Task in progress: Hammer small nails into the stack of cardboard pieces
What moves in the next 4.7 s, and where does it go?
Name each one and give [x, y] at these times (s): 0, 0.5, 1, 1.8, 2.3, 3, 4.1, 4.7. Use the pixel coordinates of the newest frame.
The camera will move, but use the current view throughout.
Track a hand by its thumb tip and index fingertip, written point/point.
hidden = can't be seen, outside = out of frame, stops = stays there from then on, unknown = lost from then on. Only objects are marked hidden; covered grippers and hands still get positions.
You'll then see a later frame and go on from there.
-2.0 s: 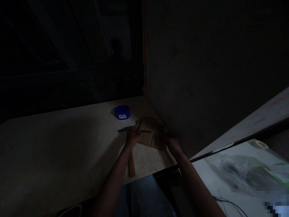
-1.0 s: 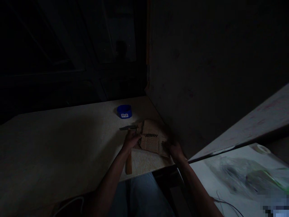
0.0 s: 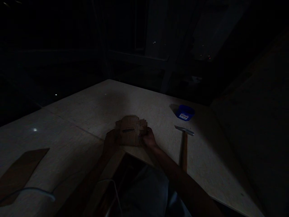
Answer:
stack of brown cardboard pieces: [131, 131] [129, 131] [127, 129] [126, 131] [125, 131] [123, 129] [126, 131] [123, 129]
left hand: [120, 135]/[119, 132] [126, 141]/[125, 139] [133, 146]/[132, 140] [131, 144]/[131, 140] [129, 143]/[130, 139] stops
right hand: [140, 134]/[142, 127] [141, 130]/[139, 125] [131, 134]/[128, 136] [131, 122]/[130, 119] unknown

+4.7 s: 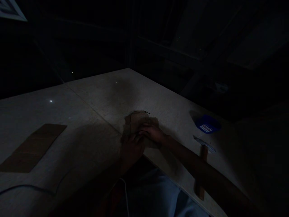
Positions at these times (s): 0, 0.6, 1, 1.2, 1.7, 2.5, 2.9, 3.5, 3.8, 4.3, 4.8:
stack of brown cardboard pieces: [140, 125] [139, 126] [142, 129] [143, 129] [142, 129] [140, 126] [142, 129] [142, 128] [143, 129] [144, 129] [147, 136]
hammer with wooden handle: [203, 160] [203, 160] [203, 160] [203, 160] [203, 160] [203, 160] [203, 160] [203, 160] [203, 160] [203, 160] [205, 165]
left hand: [143, 143]/[145, 139] [143, 143]/[145, 140] [143, 143]/[145, 139] [143, 142]/[145, 139] [143, 142]/[145, 139] [143, 144]/[145, 140] [143, 144]/[145, 140] [143, 144]/[144, 141] [142, 145]/[145, 142] [137, 133]/[134, 123] [141, 144]/[138, 133]
right hand: [139, 133]/[137, 134] [143, 134]/[140, 137] [147, 119]/[146, 117] [151, 110]/[151, 112] [154, 108]/[153, 110] [138, 135]/[132, 136] [148, 110]/[147, 110] [151, 108]/[151, 109] [156, 113]/[156, 112] [195, 142]/[193, 137] [197, 157]/[201, 148]

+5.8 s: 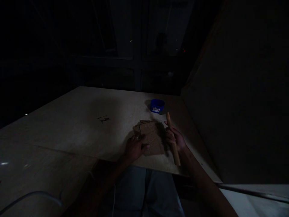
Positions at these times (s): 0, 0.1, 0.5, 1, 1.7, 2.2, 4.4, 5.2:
hammer with wooden handle: [172, 136] [171, 133] [168, 132] [169, 131] [171, 133] [175, 130] [175, 135] [174, 134]
left hand: [147, 146]/[145, 136] [149, 145]/[147, 135] [148, 145]/[150, 133] [154, 145]/[151, 132] [151, 139]/[149, 129] [155, 141]/[153, 132] unknown
right hand: [170, 128]/[167, 124] [168, 127]/[164, 124] [164, 128]/[162, 124] [165, 128]/[164, 124] [166, 128]/[165, 124] [173, 125]/[172, 121] [175, 129]/[175, 123] [174, 128]/[173, 123]

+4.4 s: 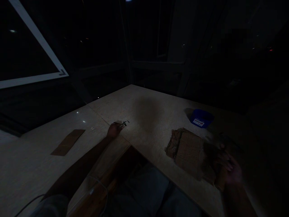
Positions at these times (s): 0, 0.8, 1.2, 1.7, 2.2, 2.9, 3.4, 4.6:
hammer with wooden handle: [224, 163] [223, 161] [223, 161] [220, 159] [211, 157] [212, 159] [224, 160] [225, 160]
small dark nail: hidden [130, 122] [172, 122] [196, 137] hidden hidden [186, 133] [188, 133]
right hand: [225, 155]/[226, 148] [223, 153]/[223, 146] [221, 150]/[219, 144] [217, 148]/[213, 141] [204, 147]/[205, 143] [204, 149]/[204, 144] [218, 148]/[222, 144] [217, 147]/[220, 143]

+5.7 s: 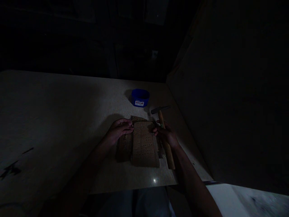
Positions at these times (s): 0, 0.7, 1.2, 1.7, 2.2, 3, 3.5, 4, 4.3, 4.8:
hammer with wooden handle: [165, 136] [164, 135] [165, 136] [165, 135] [164, 136] [164, 134] [179, 158] [177, 156] [173, 159] [174, 160]
left hand: [133, 123]/[130, 123] [146, 129]/[150, 129] [147, 131]/[151, 130] [148, 130]/[148, 129] [148, 129]/[149, 128] [149, 131]/[149, 128] [148, 131]/[148, 127] [149, 131]/[147, 128] [148, 131]/[144, 132] [147, 131]/[144, 133]
right hand: [158, 128]/[157, 123] [156, 129]/[156, 123] [157, 129]/[157, 123] [157, 129]/[157, 123] [155, 129]/[155, 124] [158, 127]/[157, 122] [171, 149]/[164, 141] [168, 148]/[163, 137] [164, 148]/[159, 139] [162, 148]/[156, 141]

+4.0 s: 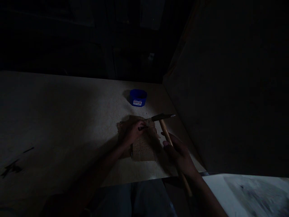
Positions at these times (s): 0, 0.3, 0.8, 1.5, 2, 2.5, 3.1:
hammer with wooden handle: [173, 148] [169, 152] [170, 153] [167, 152] [168, 151] [169, 149] [168, 145]
right hand: [165, 142]/[160, 133] [161, 142]/[157, 135] [159, 142]/[154, 137] [157, 143]/[152, 138] [159, 142]/[153, 135] [159, 142]/[153, 135] [161, 136]/[157, 133]

